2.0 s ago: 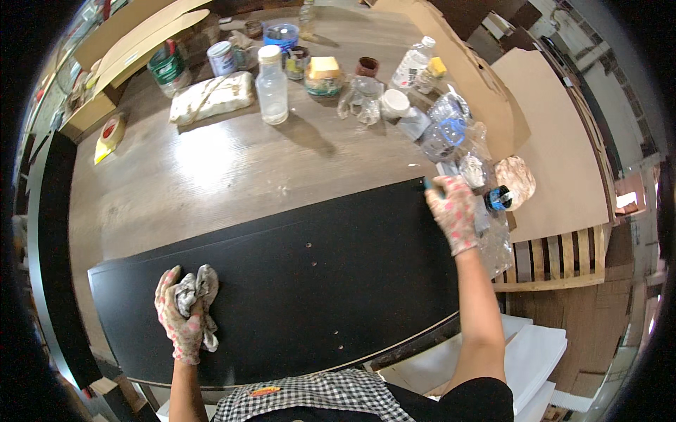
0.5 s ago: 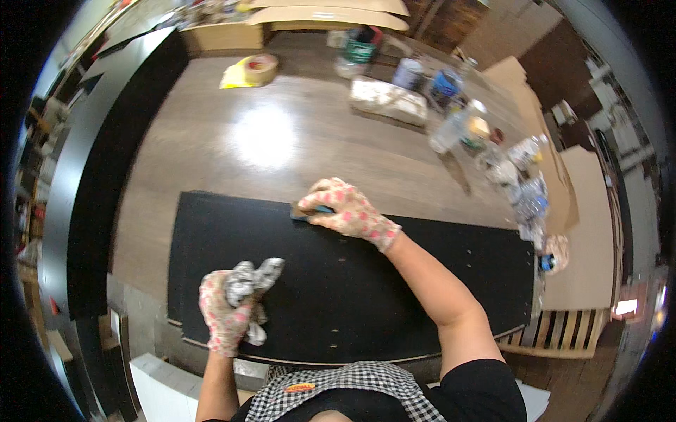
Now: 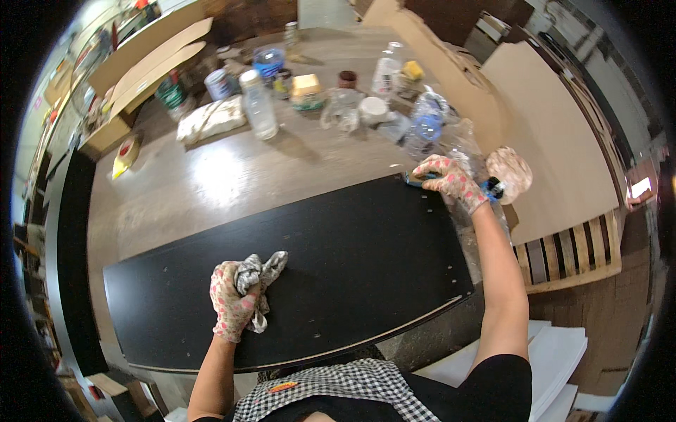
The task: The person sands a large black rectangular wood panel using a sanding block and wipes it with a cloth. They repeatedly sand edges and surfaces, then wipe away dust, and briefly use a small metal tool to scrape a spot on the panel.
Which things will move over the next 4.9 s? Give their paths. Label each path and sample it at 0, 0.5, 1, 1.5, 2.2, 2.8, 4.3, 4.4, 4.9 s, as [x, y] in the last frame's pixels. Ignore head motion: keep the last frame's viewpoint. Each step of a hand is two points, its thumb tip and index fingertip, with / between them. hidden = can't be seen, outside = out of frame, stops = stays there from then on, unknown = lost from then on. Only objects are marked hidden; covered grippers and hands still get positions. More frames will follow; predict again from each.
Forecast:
crumpled grey-white cloth: [257, 280] [293, 261] [307, 258] [303, 252] [299, 246] [305, 258] [306, 206] [236, 217] [93, 269]
blue sanding block: [418, 179] [450, 214] [431, 176] [460, 238] [483, 299] [426, 176] [391, 312] [403, 307] [441, 292]
left hand: [252, 283]/[242, 270] [289, 264]/[280, 248] [305, 259]/[295, 240] [301, 252]/[291, 235] [296, 246]/[287, 228] [304, 259]/[293, 239] [307, 206]/[303, 190] [238, 219]/[233, 205] [93, 257]/[91, 245]
right hand: [424, 190]/[415, 176] [448, 226]/[451, 207] [429, 192]/[432, 175] [461, 258]/[467, 237] [484, 317]/[489, 299] [428, 188]/[427, 172] [399, 332]/[401, 307] [407, 327]/[408, 302] [447, 306]/[450, 284]

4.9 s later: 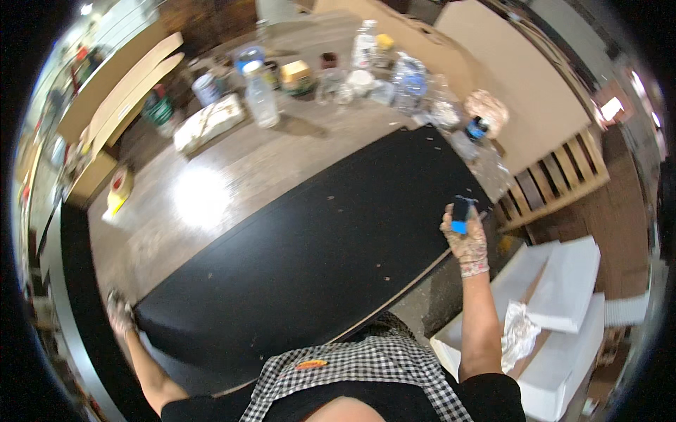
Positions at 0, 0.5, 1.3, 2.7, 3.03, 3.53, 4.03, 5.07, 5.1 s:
crumpled grey-white cloth: [122, 309] [258, 182] [375, 168] [379, 170] [378, 168] [376, 166] [373, 169] [284, 202] [286, 201]
blue sanding block: [461, 214] [469, 239] [477, 237] [486, 224] [485, 224] [474, 238] [447, 259] [351, 328] [371, 316]
left hand: [119, 298]/[112, 286] [256, 184]/[252, 169] [371, 169]/[360, 147] [375, 171]/[364, 149] [376, 169]/[363, 148] [374, 168]/[361, 146] [369, 171]/[354, 148] [279, 206]/[271, 190] [281, 205]/[272, 190]
right hand: [469, 224]/[465, 206] [466, 242]/[477, 227] [476, 240]/[485, 222] [478, 236]/[485, 221] [481, 234]/[487, 219] [463, 252]/[476, 233] [438, 275]/[451, 255] [354, 343]/[355, 332] [360, 338]/[364, 325]

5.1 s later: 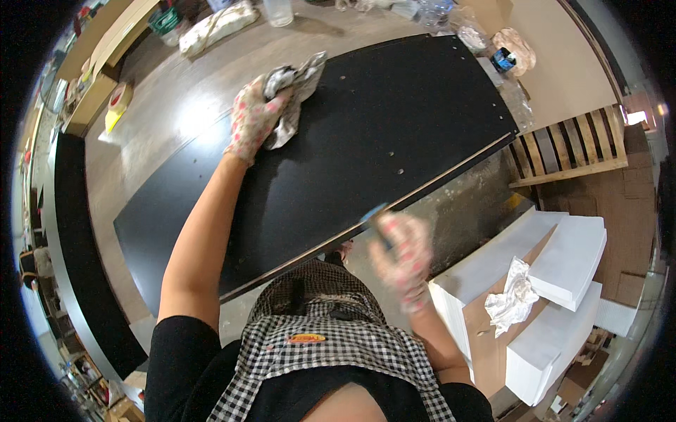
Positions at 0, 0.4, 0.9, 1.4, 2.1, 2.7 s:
crumpled grey-white cloth: [293, 90] [236, 126] [160, 180] [162, 179] [153, 188] [184, 156]
blue sanding block: [377, 222] [315, 255] [243, 301] [186, 323] [230, 290] [506, 147]
left hand: [286, 92]/[278, 79] [227, 133]/[219, 115] [155, 187]/[151, 178] [158, 186]/[152, 176] [149, 190]/[143, 176] [178, 160]/[164, 154]
right hand: [362, 249]/[368, 230] [309, 276]/[306, 260] [242, 312]/[230, 302] [195, 332]/[178, 326] [241, 301]/[230, 290] [501, 151]/[508, 139]

